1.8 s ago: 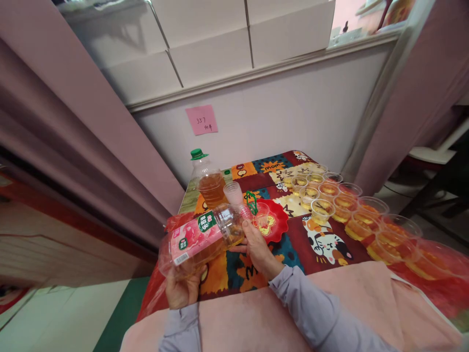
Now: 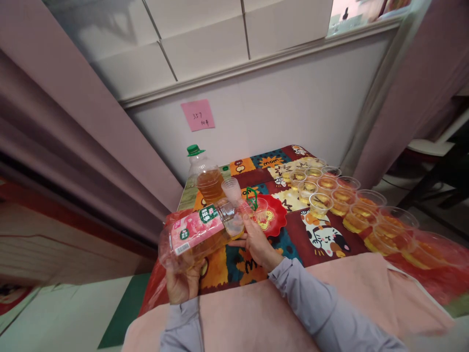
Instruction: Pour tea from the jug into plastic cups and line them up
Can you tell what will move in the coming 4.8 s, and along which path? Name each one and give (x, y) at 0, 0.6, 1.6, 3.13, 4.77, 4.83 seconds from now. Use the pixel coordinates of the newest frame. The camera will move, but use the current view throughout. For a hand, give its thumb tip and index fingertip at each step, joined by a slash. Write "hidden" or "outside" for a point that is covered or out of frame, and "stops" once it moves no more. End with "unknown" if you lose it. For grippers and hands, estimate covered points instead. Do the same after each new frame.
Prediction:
left hand: (170, 255)/(174, 241) (169, 258)/(173, 241) (169, 257)/(173, 240) (169, 261)/(173, 244) (176, 258)/(173, 241) (180, 258)/(171, 242)
right hand: (242, 213)/(234, 219) (242, 212)/(234, 219) (243, 212)/(234, 219) (242, 211)/(233, 220) (225, 237)/(229, 212) (223, 239)/(228, 212)

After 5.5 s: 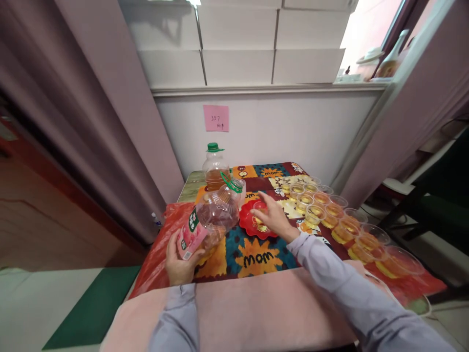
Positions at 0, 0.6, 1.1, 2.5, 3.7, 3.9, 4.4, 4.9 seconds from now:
clear plastic cup: (259, 213) (260, 213) (316, 215) hidden hidden hidden (328, 229) (328, 229)
clear plastic cup: hidden hidden hidden hidden (240, 177) (256, 188) (260, 214) (260, 213)
right hand: (250, 211)/(254, 194) (258, 215)/(258, 201) (315, 217)/(313, 193) (300, 216)/(300, 204) (243, 174)/(244, 176) (257, 189)/(258, 192) (263, 216)/(261, 207) (257, 213)/(270, 194)

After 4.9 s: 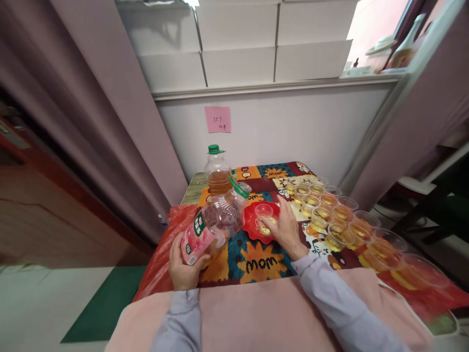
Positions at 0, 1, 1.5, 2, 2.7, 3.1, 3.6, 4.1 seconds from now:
right hand: (260, 216)/(273, 196) (249, 211)/(245, 207) (249, 213)/(241, 212) (248, 213)/(238, 209) (251, 210)/(238, 211) stops

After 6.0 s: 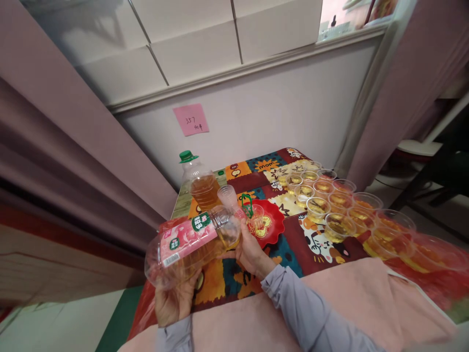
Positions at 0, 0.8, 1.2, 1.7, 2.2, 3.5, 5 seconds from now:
right hand: (241, 219)/(223, 219) (241, 219)/(223, 220) (241, 218)/(223, 219) (241, 217)/(224, 218) (240, 218)/(223, 220) (239, 218)/(229, 216) (219, 238)/(226, 222)

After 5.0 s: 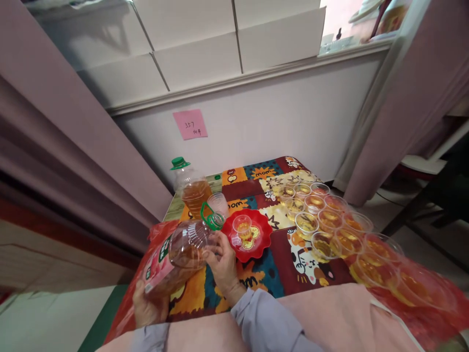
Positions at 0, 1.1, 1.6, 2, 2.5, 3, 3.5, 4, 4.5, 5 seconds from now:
clear plastic cup: (243, 230) (238, 235) (242, 226) (254, 201) (263, 187) stops
clear plastic cup: hidden hidden hidden hidden hidden hidden (218, 207) (218, 201) (244, 228) (243, 233)
right hand: (202, 251)/(212, 232) (232, 247)/(238, 234) (238, 234)/(238, 217) (251, 204)/(252, 186) (262, 193)/(263, 179) (251, 192)/(253, 179) (222, 209)/(222, 212) (219, 202)/(220, 203) (247, 228)/(246, 231) (244, 235)/(246, 215)

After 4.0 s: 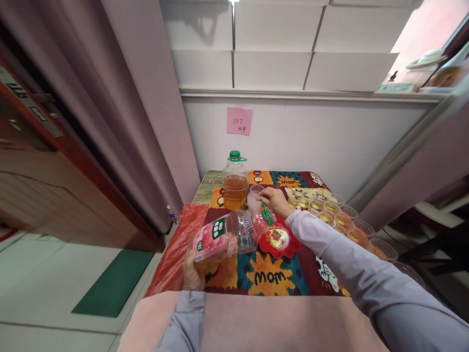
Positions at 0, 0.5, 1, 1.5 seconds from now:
clear plastic cup: (257, 196) (279, 225) stops
right hand: (259, 197)/(258, 198) (282, 225)/(279, 229) (278, 231)/(282, 214) (272, 232)/(283, 214)

